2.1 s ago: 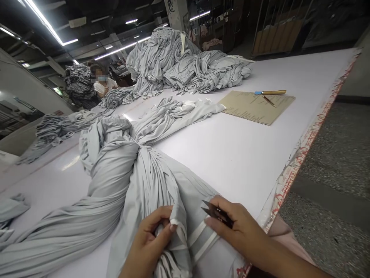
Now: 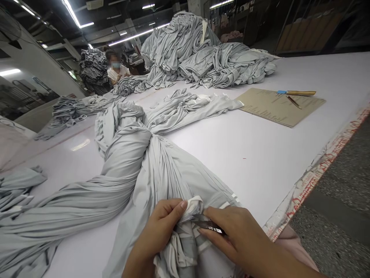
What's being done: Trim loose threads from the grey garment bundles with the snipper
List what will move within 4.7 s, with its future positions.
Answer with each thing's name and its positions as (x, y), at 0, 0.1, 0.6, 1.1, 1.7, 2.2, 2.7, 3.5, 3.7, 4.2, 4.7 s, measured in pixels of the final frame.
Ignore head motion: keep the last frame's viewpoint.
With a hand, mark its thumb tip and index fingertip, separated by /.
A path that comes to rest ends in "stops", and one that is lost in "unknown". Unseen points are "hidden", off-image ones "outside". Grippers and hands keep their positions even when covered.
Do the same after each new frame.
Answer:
black thread snipper: (208, 225) (207, 224) (224, 206) (261, 191) (263, 194) (232, 205) (238, 204) (226, 220) (222, 222) (222, 222) (263, 194)
tied grey garment bundle: (142, 164) (141, 164) (142, 164) (147, 159) (150, 155) (150, 157) (147, 159) stops
left hand: (189, 200)/(187, 223) (189, 200)/(187, 223) (187, 202)/(194, 200) (219, 199)/(224, 205) (226, 212)/(221, 218) (199, 198)/(190, 212) (203, 198)/(200, 221) (203, 200)/(199, 224) (204, 200)/(201, 225) (206, 200)/(199, 224) (233, 215)/(234, 218)
right hand: (202, 224)/(211, 232) (201, 225)/(210, 232) (211, 206)/(219, 212) (247, 190)/(252, 197) (248, 192)/(256, 202) (221, 208)/(227, 209) (219, 207)/(223, 206) (215, 221)/(225, 232) (214, 226)/(222, 231) (214, 221)/(219, 230) (249, 191)/(259, 202)

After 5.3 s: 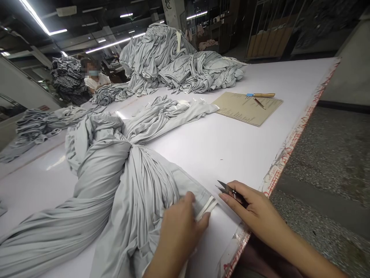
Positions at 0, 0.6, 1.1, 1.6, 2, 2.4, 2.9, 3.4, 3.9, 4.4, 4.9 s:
black thread snipper: (234, 194) (207, 200) (203, 217) (202, 221) (202, 213) (200, 220) (206, 201) (200, 224) (196, 229) (202, 223) (198, 223)
left hand: (201, 210)/(195, 206) (185, 213)/(183, 221) (179, 214)/(183, 203) (181, 218)/(184, 215) (181, 219)/(185, 218) (182, 220)/(186, 218) (182, 218)/(186, 221) (175, 207)/(184, 228) (183, 211)/(185, 232) (176, 206)/(182, 226) (180, 212)/(184, 224)
right hand: (222, 193)/(231, 203) (197, 208)/(201, 201) (200, 219)/(199, 224) (192, 221)/(201, 234) (192, 215)/(196, 227) (191, 219)/(195, 230) (196, 202)/(196, 205) (189, 227)/(197, 235) (188, 231)/(199, 241) (191, 225)/(200, 238) (189, 225)/(197, 236)

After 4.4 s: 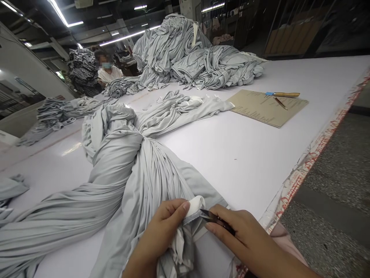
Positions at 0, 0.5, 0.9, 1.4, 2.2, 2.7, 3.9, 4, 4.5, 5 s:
black thread snipper: (217, 220) (213, 220) (232, 199) (250, 192) (204, 166) (224, 174) (224, 198) (218, 208) (215, 211) (223, 201)
tied grey garment bundle: (134, 165) (134, 164) (136, 164) (140, 161) (140, 156) (135, 159) (138, 161) (137, 161) stops
left hand: (192, 201)/(196, 221) (196, 207)/(198, 219) (192, 204)/(201, 215) (218, 205)/(218, 216) (149, 183)/(141, 205) (125, 187)/(124, 207) (199, 200)/(198, 205) (194, 202)/(194, 191) (195, 202)/(193, 201) (193, 203)/(196, 200)
right hand: (207, 221)/(214, 235) (204, 221)/(210, 233) (220, 199)/(227, 210) (239, 190)/(244, 201) (194, 171)/(195, 165) (223, 179)/(214, 167) (211, 196)/(215, 202) (210, 208)/(214, 214) (204, 212)/(214, 223) (209, 198)/(209, 202)

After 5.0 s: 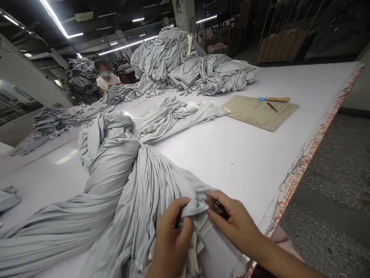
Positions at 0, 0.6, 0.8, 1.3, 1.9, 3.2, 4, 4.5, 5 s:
black thread snipper: (220, 208) (212, 220) (214, 220) (212, 229) (238, 196) (233, 208) (219, 212) (220, 203) (219, 216)
tied grey garment bundle: (132, 171) (132, 171) (132, 171) (131, 173) (135, 171) (141, 165) (138, 167) stops
left hand: (190, 212)/(194, 208) (195, 206)/(194, 230) (195, 207)/(194, 230) (194, 206)/(189, 230) (194, 205)/(202, 217) (200, 203)/(199, 206) (200, 210)/(200, 211) (198, 204)/(198, 205) (199, 202)/(200, 224)
right hand: (206, 206)/(206, 210) (203, 223)/(210, 230) (204, 219)/(205, 227) (205, 227)/(212, 238) (225, 195)/(230, 204) (221, 208)/(228, 217) (210, 211)/(220, 225) (209, 201)/(213, 208) (209, 218)/(215, 226)

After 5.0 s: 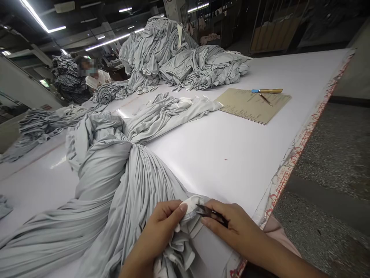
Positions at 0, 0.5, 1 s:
left hand: (190, 203)/(192, 224) (189, 203)/(194, 209) (189, 201)/(198, 206)

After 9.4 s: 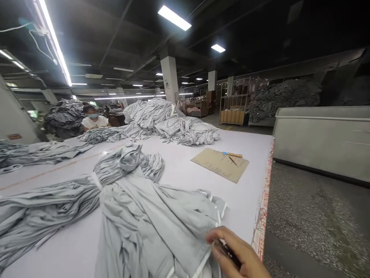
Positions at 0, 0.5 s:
black thread snipper: (229, 253) outside
tied grey garment bundle: (119, 202) (106, 230)
right hand: (213, 245)/(208, 244) outside

